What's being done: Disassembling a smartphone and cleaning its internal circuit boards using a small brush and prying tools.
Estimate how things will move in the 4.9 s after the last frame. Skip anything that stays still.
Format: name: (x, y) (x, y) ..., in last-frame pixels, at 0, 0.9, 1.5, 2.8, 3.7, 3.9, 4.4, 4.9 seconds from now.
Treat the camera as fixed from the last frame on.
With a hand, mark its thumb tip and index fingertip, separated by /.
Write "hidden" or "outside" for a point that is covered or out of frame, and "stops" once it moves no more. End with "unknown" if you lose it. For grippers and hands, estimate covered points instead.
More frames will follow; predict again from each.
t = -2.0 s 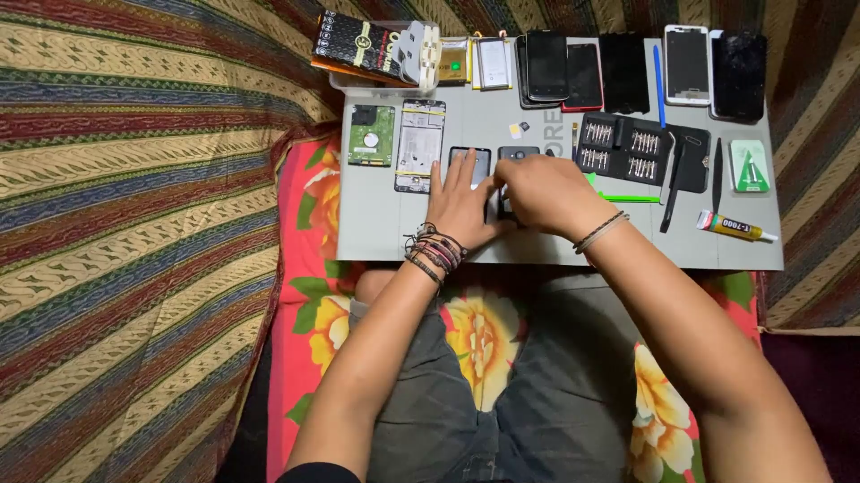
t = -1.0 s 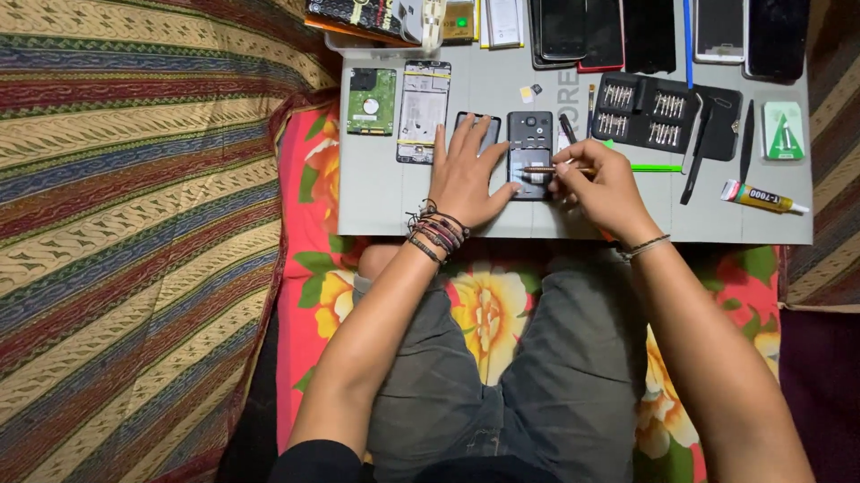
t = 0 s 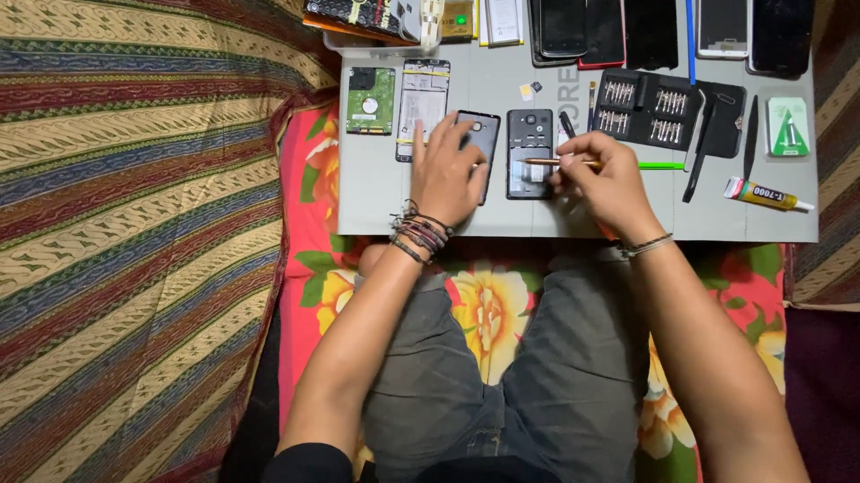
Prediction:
copper-colored precision screwdriver: (558, 162) (574, 147) hidden hidden (577, 143) (580, 145) (550, 151) (535, 130)
left hand: (485, 165)/(479, 164) (526, 200)/(534, 167) (524, 196)/(529, 168) (521, 202)/(528, 170) (521, 201)/(529, 168) (525, 202)/(531, 167) (498, 155)/(497, 156) (467, 171)/(463, 158)
right hand: (566, 158)/(560, 149) (582, 149)/(573, 142) (551, 132)/(542, 120) (549, 133)/(553, 111) (585, 141)/(582, 129) (588, 141)/(586, 132) (559, 147)/(554, 136) (534, 137)/(531, 125)

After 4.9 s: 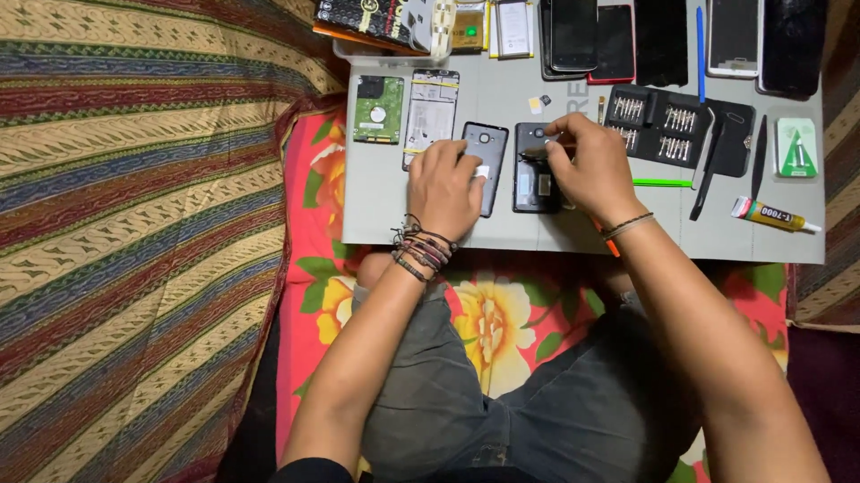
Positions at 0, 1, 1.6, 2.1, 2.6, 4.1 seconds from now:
left hand: (481, 177)/(478, 164) (518, 201)/(520, 179) (519, 201)/(519, 187) (521, 202)/(516, 189) (522, 202)/(523, 177) (522, 203)/(522, 178)
right hand: (551, 146)/(549, 133) (536, 133)/(535, 122) (530, 137)/(523, 122) (535, 136)/(528, 119) (571, 135)/(565, 128) (546, 145)/(536, 120)

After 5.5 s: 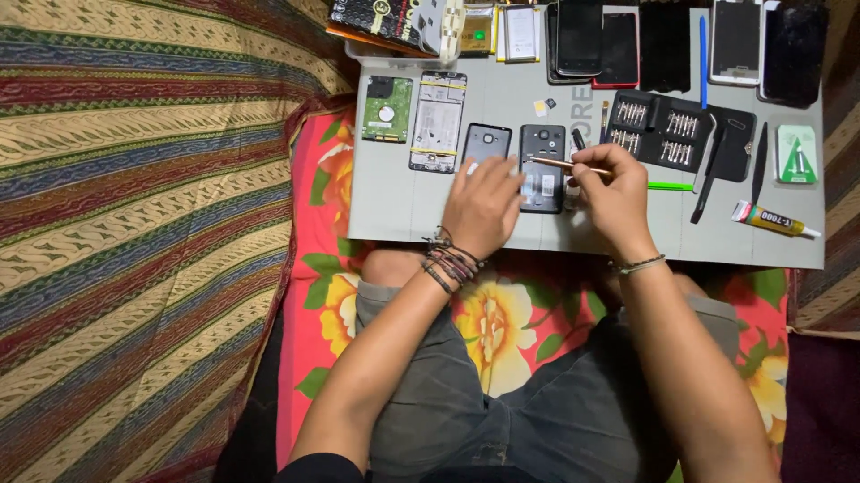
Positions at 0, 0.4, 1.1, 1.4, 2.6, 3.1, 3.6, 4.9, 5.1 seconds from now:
copper-colored precision screwdriver: (567, 165) (546, 194) (570, 230) (573, 215) (569, 222) (613, 234) (602, 222) hidden hidden
left hand: (525, 193)/(525, 175) (501, 182)/(498, 180) (499, 214)/(498, 195) (491, 207)/(492, 188) (502, 191)/(498, 184) (527, 260)/(533, 245) (526, 258)/(537, 232) stops
right hand: (579, 171)/(575, 161) (554, 198)/(551, 190) (579, 233)/(578, 226) (580, 222)/(576, 217) (569, 230)/(570, 223) (608, 240)/(621, 232) (595, 218)/(594, 213) (543, 129)/(557, 138) (547, 131)/(544, 129)

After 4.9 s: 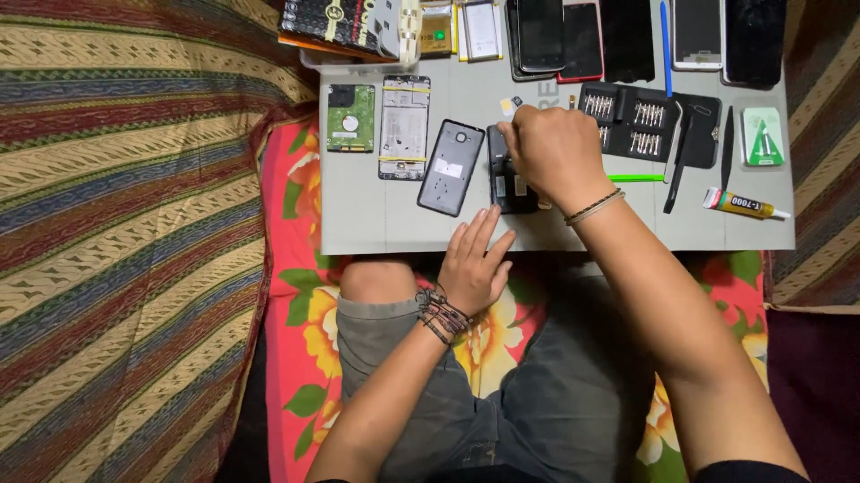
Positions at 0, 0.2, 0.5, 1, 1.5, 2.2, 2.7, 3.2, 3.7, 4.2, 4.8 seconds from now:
copper-colored precision screwdriver: hidden hidden hidden hidden hidden hidden hidden (531, 143) (548, 157) (547, 150) (549, 140)
left hand: (511, 258)/(516, 228) (512, 259)/(517, 230) (512, 261)/(517, 230) (513, 262)/(518, 231) (514, 262)/(519, 231) (514, 262)/(520, 230) (514, 262)/(521, 229) (513, 261)/(520, 227) (491, 220)/(486, 188) (456, 167)/(451, 166) (524, 222)/(514, 157)
right hand: (514, 127)/(529, 136) (518, 129)/(515, 127) (518, 139)/(510, 135) (527, 145)/(525, 140) (517, 141)/(522, 124) (527, 141)/(513, 134) (532, 145)/(523, 131) (548, 148)/(540, 139) (559, 159)/(552, 144) (555, 153)/(550, 138) (560, 143)/(551, 128)

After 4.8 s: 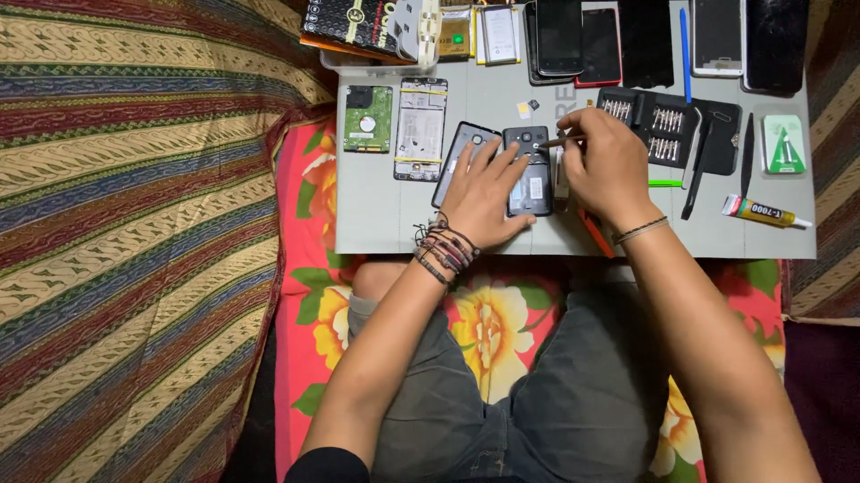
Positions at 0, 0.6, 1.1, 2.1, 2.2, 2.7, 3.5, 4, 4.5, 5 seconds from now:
right hand: (571, 144)/(562, 129) (570, 143)/(559, 132) (536, 120)/(528, 115) (541, 129)/(545, 129) (545, 127)/(538, 119) (548, 122)/(546, 120) (547, 122)/(547, 119) (543, 128)/(554, 117) (576, 128)/(565, 121) (593, 131)/(583, 120)

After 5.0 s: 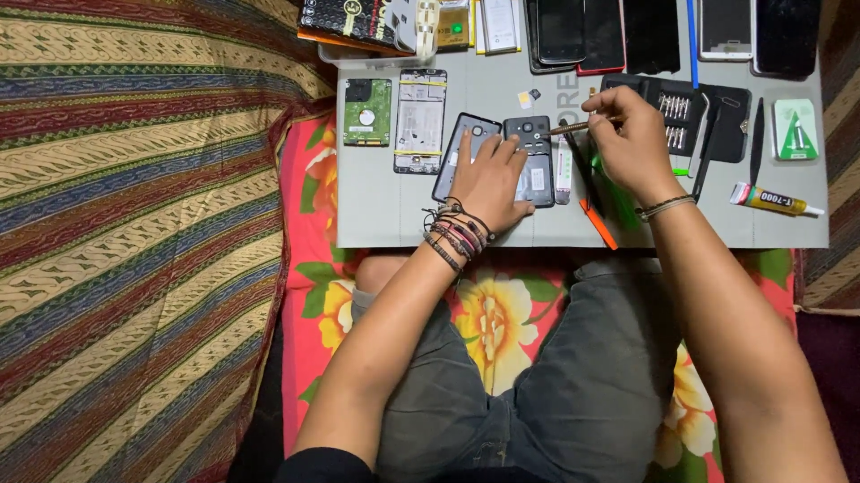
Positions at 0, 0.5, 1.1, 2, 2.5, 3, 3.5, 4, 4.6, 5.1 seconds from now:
black smartphone with its back removed: (529, 161) (529, 161) (529, 161) (529, 161) (529, 161) (533, 160) (567, 151) (526, 257) (513, 318) (517, 341)
copper-colored precision screwdriver: (576, 126) (565, 129) (567, 137) (573, 196) (565, 154) (554, 158) stops
left hand: (529, 205)/(521, 151) (528, 205)/(520, 153) (524, 160)/(519, 135) (462, 191)/(457, 177) (479, 209)/(470, 193) (486, 213)/(477, 199) (495, 228)/(490, 217) (503, 246)/(470, 190) (521, 332)/(462, 243) (474, 315)/(461, 284)
right hand: (598, 121)/(588, 110) (587, 123)/(575, 110) (585, 131)/(574, 115) (566, 219)/(563, 205) (538, 184)/(557, 164) (511, 204)/(522, 195) (576, 179)/(573, 171) (591, 316)/(576, 286) (589, 376)/(567, 343) (618, 357)/(561, 327)

